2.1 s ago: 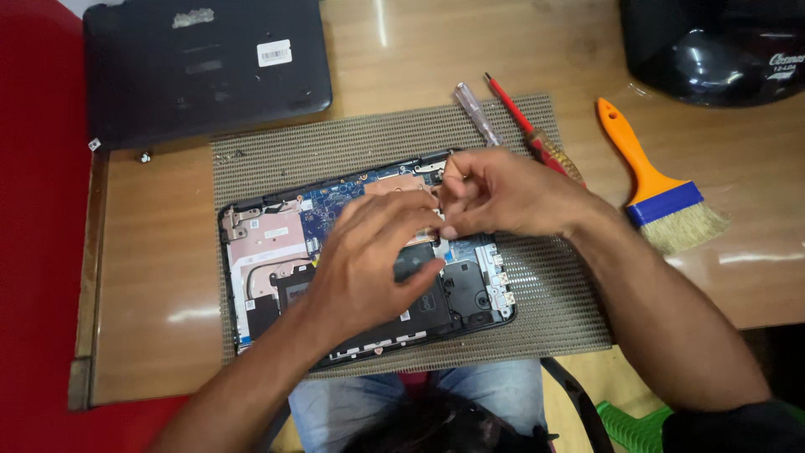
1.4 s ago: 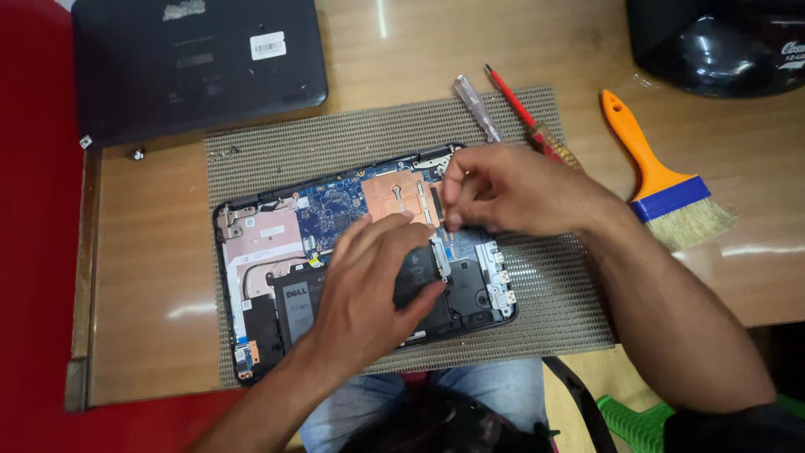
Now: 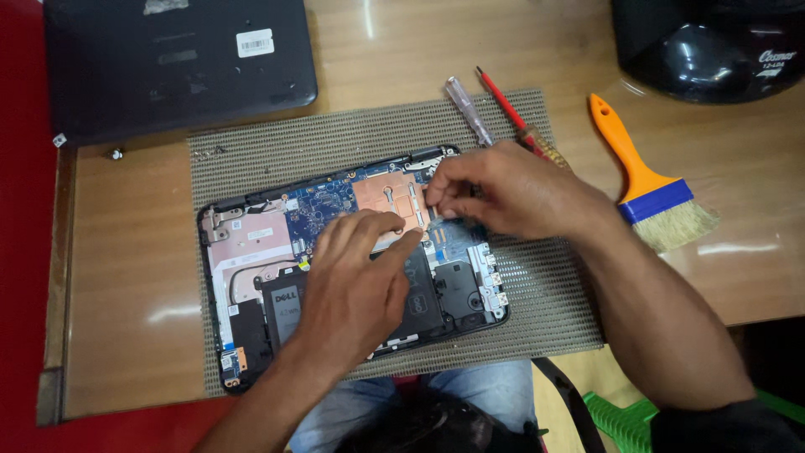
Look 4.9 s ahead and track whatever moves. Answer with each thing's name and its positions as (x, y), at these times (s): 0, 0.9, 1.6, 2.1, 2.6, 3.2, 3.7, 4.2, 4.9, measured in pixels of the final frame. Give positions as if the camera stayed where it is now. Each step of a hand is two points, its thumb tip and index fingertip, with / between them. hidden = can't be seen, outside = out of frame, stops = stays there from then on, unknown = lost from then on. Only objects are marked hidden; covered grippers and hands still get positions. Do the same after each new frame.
small silver metal bracket: (428, 234) (436, 225) (447, 219) (438, 227) (458, 228) (482, 210) (478, 209) (478, 209) (481, 219)
left hand: (395, 260)/(419, 236) (384, 271)/(418, 226) (399, 264)/(423, 235) (390, 274)/(422, 237) (390, 272)/(411, 229) (409, 265)/(429, 224) (442, 246)/(455, 201) (430, 238)/(451, 213) (433, 241)/(452, 212)
right hand: (442, 219)/(436, 212) (444, 218)/(432, 207) (454, 200)/(444, 197) (453, 220)/(446, 223) (474, 229)/(473, 229) (496, 218)/(497, 220) (496, 212)/(457, 201) (493, 222)/(479, 201) (491, 237)/(486, 213)

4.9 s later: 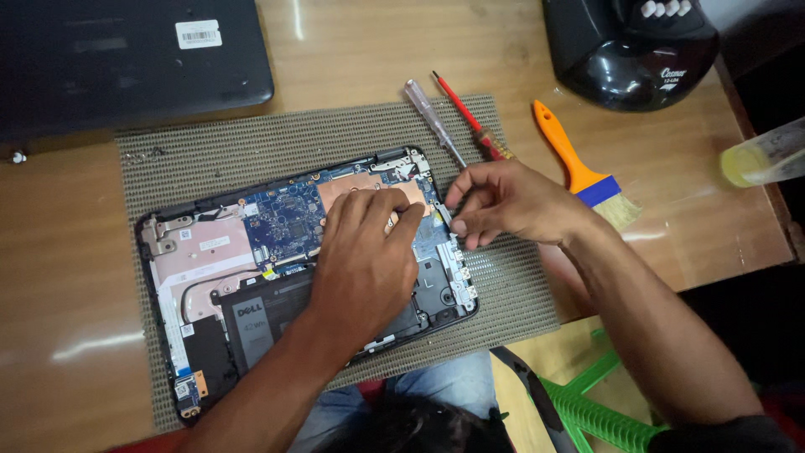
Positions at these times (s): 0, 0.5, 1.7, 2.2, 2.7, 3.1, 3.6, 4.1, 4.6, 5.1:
small silver metal bracket: (445, 216) (446, 218) (456, 229) (451, 249) (446, 250) (432, 270) (416, 276) (404, 272) (401, 273) (385, 240)
left hand: (405, 239)/(422, 210) (404, 241)/(421, 212) (393, 225)/(421, 208) (422, 232)/(435, 222) (423, 233)/(433, 236) (408, 256)/(426, 255) (393, 254)/(400, 256) (379, 239)/(389, 242) (378, 239)/(390, 246) (355, 221)/(365, 222)
right hand: (456, 233)/(449, 210) (458, 233)/(449, 213) (468, 247)/(458, 227) (461, 266)/(458, 251) (462, 257)/(451, 243) (442, 293)/(440, 277) (434, 293)/(425, 279) (423, 284)/(414, 269) (429, 286)/(410, 274) (404, 261)/(400, 244)

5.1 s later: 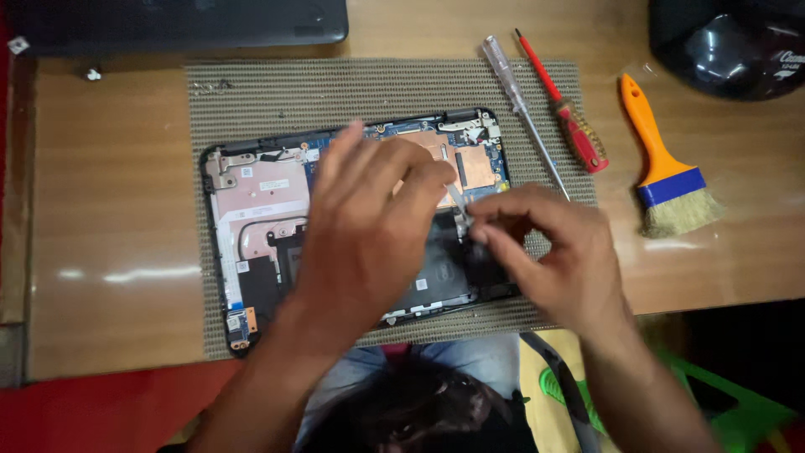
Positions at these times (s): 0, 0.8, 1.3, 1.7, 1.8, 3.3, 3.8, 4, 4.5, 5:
small silver metal bracket: (459, 205) (354, 178) (343, 157) (332, 154) (348, 167) (353, 165) (352, 177) (353, 183) (363, 168) (337, 197)
left hand: (434, 180)/(444, 182) (329, 179)/(330, 175) (319, 165)/(318, 155) (312, 164)/(307, 156) (333, 179)/(325, 170) (327, 168)/(328, 162) (342, 183)/(337, 177) (338, 192)/(338, 183) (308, 217)/(310, 225) (278, 205)/(295, 185)
right hand: (473, 231)/(472, 212) (425, 131)/(414, 119) (413, 150)/(395, 136) (412, 151)/(391, 139) (413, 150)/(387, 142) (420, 142)/(398, 128) (379, 204)/(365, 176) (385, 192)/(370, 171) (392, 188)/(384, 161) (368, 226)/(359, 199)

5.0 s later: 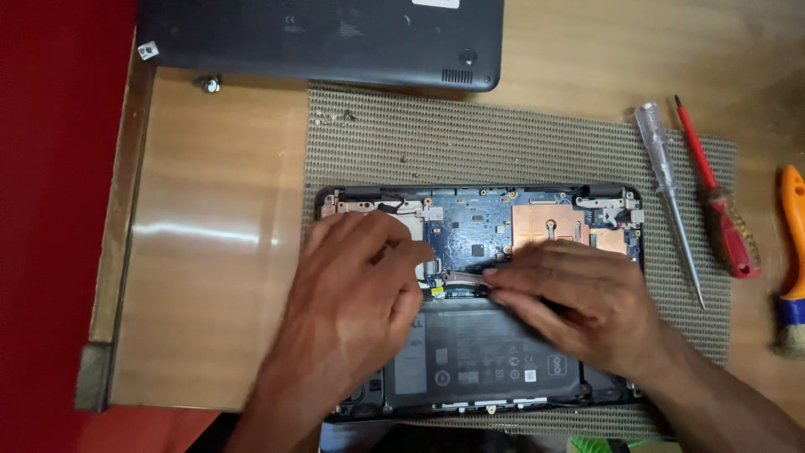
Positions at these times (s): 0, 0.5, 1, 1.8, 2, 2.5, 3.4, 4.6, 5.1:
small silver metal bracket: (463, 276) (469, 282) (472, 278) (473, 280) (463, 281) (461, 283) (484, 298) (405, 274) (407, 272)
left hand: (395, 271)/(425, 259) (419, 288)/(440, 287) (423, 284)/(449, 278) (426, 285)/(451, 277) (414, 289)/(454, 275) (391, 243)/(411, 236) (468, 283)/(453, 289) (400, 276)/(413, 263) (387, 279)/(400, 266)
right hand: (488, 309)/(487, 280) (485, 311)/(483, 280) (488, 308)/(500, 284) (488, 305)/(492, 278) (488, 303)/(494, 274) (483, 300)/(482, 279) (500, 311)/(503, 300) (520, 315)/(518, 311) (513, 305)/(508, 297)

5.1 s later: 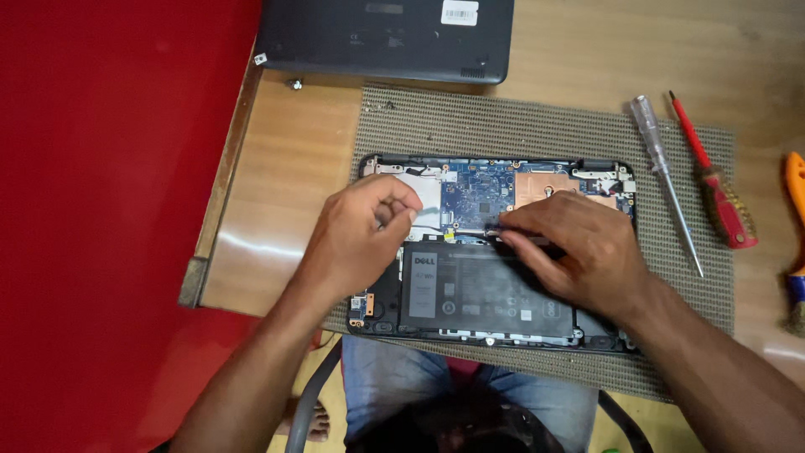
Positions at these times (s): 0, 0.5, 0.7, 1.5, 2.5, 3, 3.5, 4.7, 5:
small silver metal bracket: (424, 211) (432, 215) (431, 221) (433, 226) (446, 189) (529, 217) (525, 239) (533, 232) (534, 215)
left hand: (408, 215)/(419, 206) (417, 216)/(426, 216) (416, 218)/(413, 235) (412, 212)/(401, 239) (425, 196)/(432, 191) (501, 222)/(511, 212) (502, 260)/(506, 245) (484, 319)/(484, 280) (461, 336)/(478, 288)
right hand: (503, 230)/(499, 224) (503, 235)/(499, 224) (502, 236)/(500, 226) (499, 236)/(493, 229) (512, 219)/(494, 197) (532, 220)/(532, 208) (528, 248)/(529, 229) (538, 230)/(539, 228) (550, 213)/(552, 213)

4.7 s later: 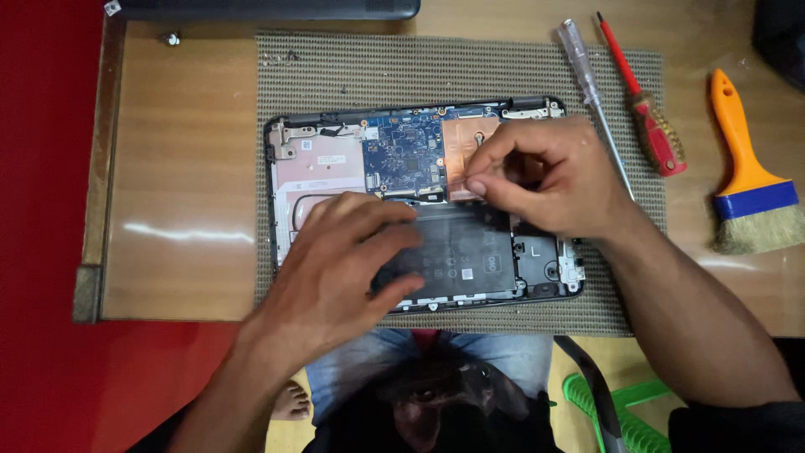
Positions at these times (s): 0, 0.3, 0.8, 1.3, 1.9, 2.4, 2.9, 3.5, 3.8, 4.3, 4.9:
small silver metal bracket: (462, 185) (462, 166) (481, 149) (514, 225) (535, 268) (530, 280) (523, 259) (526, 260) stops
left hand: (422, 286)/(418, 244) (402, 307)/(412, 254) (410, 300)/(417, 257) (505, 260)/(502, 238) (505, 290)/(516, 291) (543, 311)/(539, 314) (531, 287)/(531, 290) (542, 290)/(543, 287) (546, 286)/(535, 280) (528, 291)/(541, 278) (537, 287)/(537, 272)
right hand: (467, 182)/(468, 179) (478, 162)/(480, 161) (498, 140)/(505, 140) (519, 225)/(529, 222) (577, 288)/(567, 275) (550, 321)/(542, 302) (586, 285)/(574, 263) (563, 293)/(543, 270) (599, 278)/(574, 264) (600, 274)/(579, 261) (653, 280)/(635, 276)

